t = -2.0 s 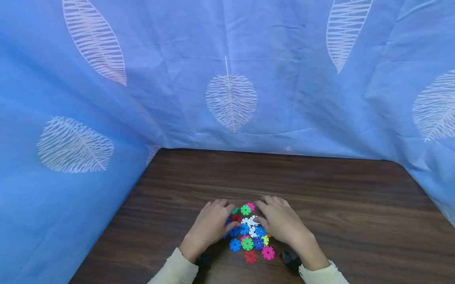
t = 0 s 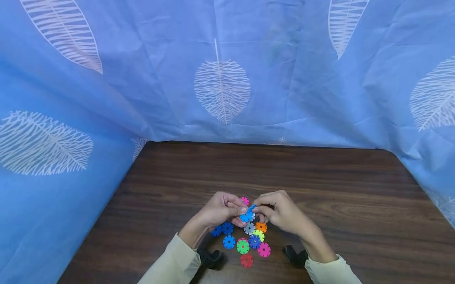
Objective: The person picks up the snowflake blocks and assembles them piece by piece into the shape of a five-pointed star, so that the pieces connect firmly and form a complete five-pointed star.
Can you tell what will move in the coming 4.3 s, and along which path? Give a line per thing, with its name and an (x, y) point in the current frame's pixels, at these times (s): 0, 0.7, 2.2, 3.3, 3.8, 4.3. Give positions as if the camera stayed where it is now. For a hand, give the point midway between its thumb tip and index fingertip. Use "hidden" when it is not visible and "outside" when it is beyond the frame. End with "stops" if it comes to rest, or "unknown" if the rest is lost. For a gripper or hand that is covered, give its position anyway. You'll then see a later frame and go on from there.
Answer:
blue snowflake block: (246, 216) (244, 214) (249, 197) (261, 186) stops
blue snowflake block: (252, 207) (250, 204) (256, 192) (269, 183) stops
orange snowflake block: (261, 227) (262, 227) (258, 198) (267, 188) stops
blue snowflake block: (220, 218) (220, 218) (220, 218) (225, 212) (235, 212) (238, 210)
dark blue snowflake block: (255, 241) (255, 241) (255, 241) (253, 241) (249, 211) (247, 205)
left hand: (254, 210) (249, 209) (233, 205) (231, 209) (241, 209) (244, 209)
right hand: (257, 209) (265, 227) (266, 201) (257, 241) (255, 217) (253, 208)

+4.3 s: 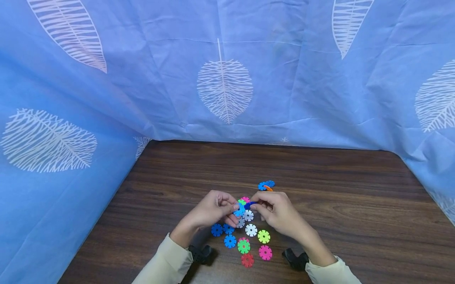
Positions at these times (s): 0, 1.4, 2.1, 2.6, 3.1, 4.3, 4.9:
blue snowflake block: (240, 210) (241, 205) (242, 208) (245, 209) (286, 194) stops
dark blue snowflake block: (249, 204) (246, 198) (248, 198) (250, 201) (292, 190) stops
yellow snowflake block: (264, 236) (260, 221) (251, 203) (252, 207) (291, 196) stops
blue snowflake block: (217, 230) (217, 230) (217, 230) (217, 230) (218, 230) (230, 215) (235, 212)
white snowflake block: (251, 230) (251, 230) (251, 230) (251, 230) (251, 230) (249, 228) (245, 208)
left hand: (245, 209) (245, 206) (248, 206) (248, 205) (222, 227) (238, 211) (241, 209)
right hand: (255, 208) (264, 222) (256, 207) (260, 209) (300, 198) (256, 230) (251, 212)

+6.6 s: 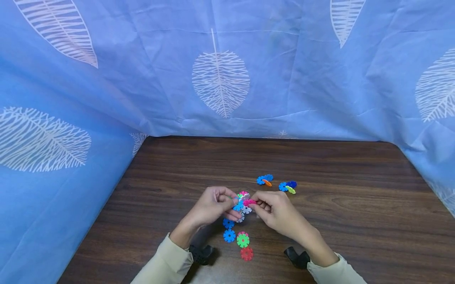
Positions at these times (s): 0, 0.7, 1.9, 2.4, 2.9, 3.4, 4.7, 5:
blue snowflake block: (238, 206) (239, 208) (272, 200) stops
white snowflake block: (244, 198) (244, 199) (279, 196) stops
pink snowflake block: (250, 202) (246, 205) hidden (279, 203) stops
blue snowflake block: (229, 236) (229, 236) (232, 232) (234, 232) (234, 231) (234, 218) (242, 216) (238, 209)
blue snowflake block: (228, 224) (228, 224) (232, 221) (238, 219) (236, 211) stops
light green snowflake block: (243, 241) (243, 241) (243, 241) (243, 241) (243, 240) (247, 238) (247, 210) (243, 201)
pink snowflake block: (243, 234) (243, 234) (243, 234) (243, 234) (246, 234) hidden (245, 218) (245, 218)
left hand: (245, 201) (244, 202) (239, 232) (241, 234) (238, 233) (238, 217) (248, 212) (243, 206)
right hand: (255, 208) (251, 210) (283, 204) (256, 236) (249, 242) (252, 241) (254, 212) (256, 206)

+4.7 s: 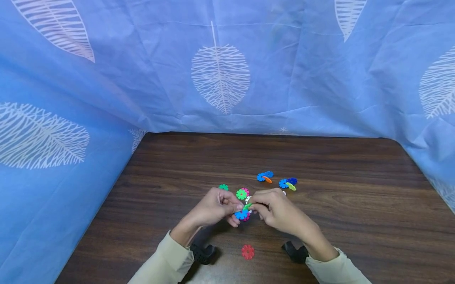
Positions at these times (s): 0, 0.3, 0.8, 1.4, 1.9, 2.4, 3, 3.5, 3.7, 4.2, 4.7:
blue snowflake block: (242, 214) (238, 207) (237, 204) (239, 205) (243, 211) (294, 203) (299, 202) stops
light green snowflake block: (247, 207) (243, 199) (240, 195) (241, 196) (249, 201) (300, 199) (306, 197) stops
pink snowflake block: (247, 217) (247, 217) (247, 221) (249, 202) (251, 206) (301, 205) (305, 205) stops
dark green snowflake block: (223, 188) (223, 188) (223, 188) (223, 188) (223, 188) (223, 188) (224, 199) (229, 216) (236, 208) (239, 201) (242, 199)
white snowflake block: (248, 212) (248, 212) (248, 212) (248, 212) (248, 212) (248, 212) (248, 212) (252, 213) (257, 215) (249, 197) (250, 194)
left hand: (248, 210) (243, 204) (241, 201) (243, 203) (250, 207) (229, 195) (229, 200) (236, 213) (244, 205) (246, 200) (248, 199)
right hand: (254, 209) (256, 203) (250, 222) (254, 207) (260, 212) (311, 208) (310, 203) (255, 211) (261, 217) (257, 200) (257, 200)

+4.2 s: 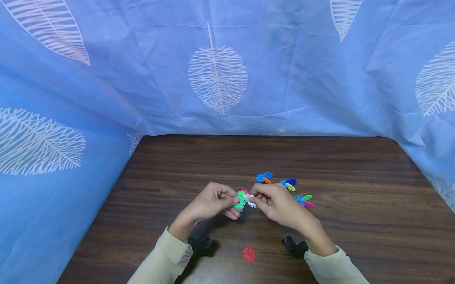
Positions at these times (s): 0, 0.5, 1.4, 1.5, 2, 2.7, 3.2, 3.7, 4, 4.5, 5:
dark green snowflake block: (240, 203) (242, 201) (241, 200) (243, 198) (243, 198) (245, 200) (247, 202) (230, 193) (226, 200) (228, 189) (233, 186)
white snowflake block: (250, 198) (250, 196) (245, 192) (246, 190) (246, 189) (249, 192) (251, 192) (235, 185) (233, 194) (235, 194) (240, 195)
white snowflake block: (252, 204) (252, 204) (254, 208) (255, 206) (253, 194) (252, 197) (254, 197) (240, 193) (235, 201) stops
red snowflake block: (231, 200) (231, 200) (231, 200) (231, 200) (231, 200) (231, 200) (231, 200) (231, 200) (238, 204) (248, 209) (253, 209)
left hand: (246, 202) (248, 201) (248, 197) (248, 197) (248, 196) (250, 198) (251, 200) (236, 191) (228, 196) (241, 187) (244, 192)
right hand: (256, 202) (257, 201) (260, 207) (260, 207) (259, 198) (263, 197) (261, 199) (251, 203) (241, 216) (246, 211) (259, 206)

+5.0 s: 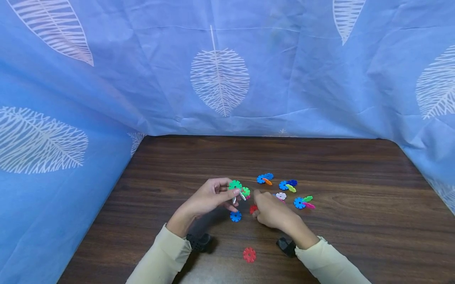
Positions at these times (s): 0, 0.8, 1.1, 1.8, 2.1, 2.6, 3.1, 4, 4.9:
blue snowflake block: (299, 203) (299, 203) (299, 203) (299, 203) (299, 203) (299, 203) (270, 189) (271, 182) (266, 184)
light green snowflake block: (308, 199) (308, 199) (308, 199) (308, 199) (308, 199) (308, 199) (278, 193) (270, 188) (267, 187)
pink snowflake block: (309, 205) (309, 205) (309, 205) (309, 205) (309, 205) (309, 205) (274, 198) (265, 191) (261, 192)
dark green snowflake block: (235, 187) (232, 186) (233, 185) (231, 192) (232, 197) (232, 199) (236, 203) stops
white snowflake block: (242, 196) (242, 191) (243, 189) (242, 196) (240, 197) (240, 200) (246, 204) stops
red snowflake block: (254, 210) (253, 194) (254, 193) (250, 195) (250, 198) (250, 200) (255, 204) (254, 200) (254, 199)
left hand: (245, 193) (247, 190) (247, 188) (250, 196) (255, 202) (254, 205) (261, 209) stops
right hand: (259, 207) (256, 198) (257, 196) (255, 200) (262, 195) (315, 200) (287, 200) (271, 191) (268, 194)

